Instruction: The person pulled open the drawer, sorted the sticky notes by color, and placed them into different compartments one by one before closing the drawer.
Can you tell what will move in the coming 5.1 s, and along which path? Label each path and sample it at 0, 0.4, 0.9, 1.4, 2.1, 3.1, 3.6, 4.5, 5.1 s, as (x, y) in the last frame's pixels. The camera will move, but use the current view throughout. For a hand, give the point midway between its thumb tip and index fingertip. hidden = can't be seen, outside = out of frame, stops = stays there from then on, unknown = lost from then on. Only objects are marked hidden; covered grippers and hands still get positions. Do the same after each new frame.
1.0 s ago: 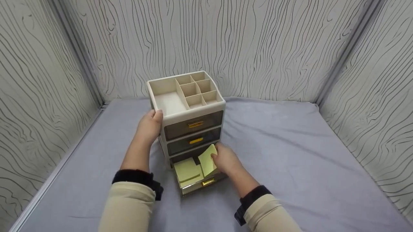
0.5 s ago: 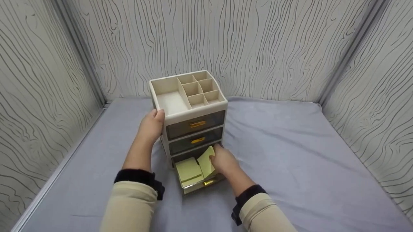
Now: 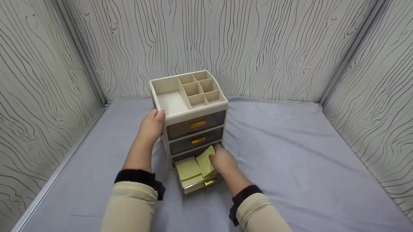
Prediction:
translucent gray drawer with yellow handle: (204, 179) (204, 179) (204, 179) (204, 179) (204, 179) (204, 179) (205, 178) (203, 174) (200, 164)
right hand: (218, 156) (218, 162) (218, 163) (217, 169) (224, 170) (224, 189) (221, 189) (219, 182) (215, 172)

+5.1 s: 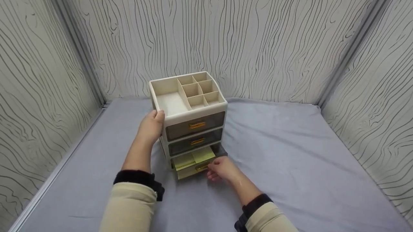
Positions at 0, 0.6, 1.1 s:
translucent gray drawer with yellow handle: (199, 165) (196, 159) (195, 156)
right hand: (214, 173) (210, 166) (209, 162)

